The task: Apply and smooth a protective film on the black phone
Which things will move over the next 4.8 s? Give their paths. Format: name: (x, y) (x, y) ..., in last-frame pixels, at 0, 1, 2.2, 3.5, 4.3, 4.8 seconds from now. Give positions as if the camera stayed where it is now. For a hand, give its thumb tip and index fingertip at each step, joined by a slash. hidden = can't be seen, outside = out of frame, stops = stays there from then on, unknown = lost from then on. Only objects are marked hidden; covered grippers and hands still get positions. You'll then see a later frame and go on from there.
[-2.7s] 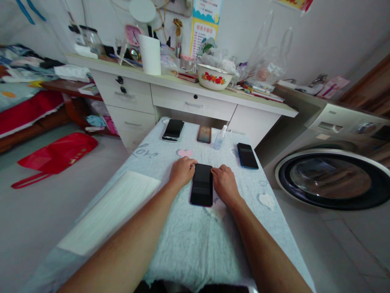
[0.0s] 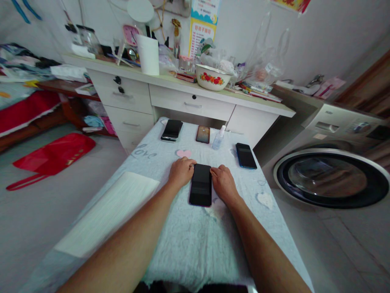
right hand: (213, 171)/(210, 173) (213, 171)/(210, 173) (213, 173)/(211, 178) (212, 171)/(208, 170) (212, 172)/(206, 170) (202, 179)/(195, 178)

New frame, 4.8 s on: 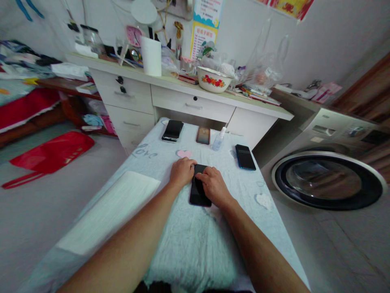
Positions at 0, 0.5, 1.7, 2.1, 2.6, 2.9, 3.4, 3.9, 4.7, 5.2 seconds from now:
right hand: (203, 179)/(196, 178) (206, 176)/(198, 172) (214, 171)/(209, 169) (213, 171)/(208, 170) (202, 168)/(197, 167) (200, 168)/(193, 166) (200, 177)/(191, 176) (205, 169)/(200, 167) (201, 172)/(194, 170) (199, 179)/(191, 181)

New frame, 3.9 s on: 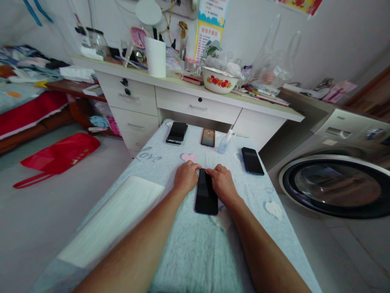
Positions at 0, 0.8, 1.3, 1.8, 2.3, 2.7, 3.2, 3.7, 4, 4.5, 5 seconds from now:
right hand: (211, 174)/(206, 171) (207, 177)/(199, 174) (205, 185)/(197, 186) (205, 188)/(196, 187) (215, 177)/(209, 174) (211, 178)/(205, 176) (207, 187)/(198, 185) (205, 195)/(195, 197) (204, 192)/(195, 193) (210, 188)/(202, 185) (218, 188)/(210, 181)

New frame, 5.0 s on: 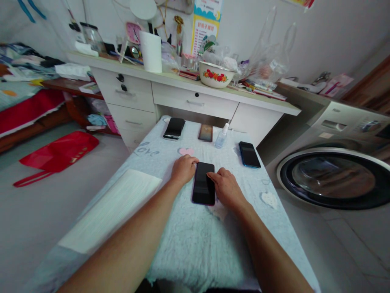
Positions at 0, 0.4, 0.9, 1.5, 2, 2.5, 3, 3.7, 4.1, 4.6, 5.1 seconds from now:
right hand: (216, 180)/(207, 174) (219, 181)/(209, 173) (218, 179)/(212, 171) (221, 180)/(212, 171) (223, 177)/(214, 170) (219, 176)/(213, 171) (215, 180)/(208, 179) (217, 177)/(210, 174) (215, 179)/(211, 175) (213, 184)/(206, 181) (212, 189)/(202, 189)

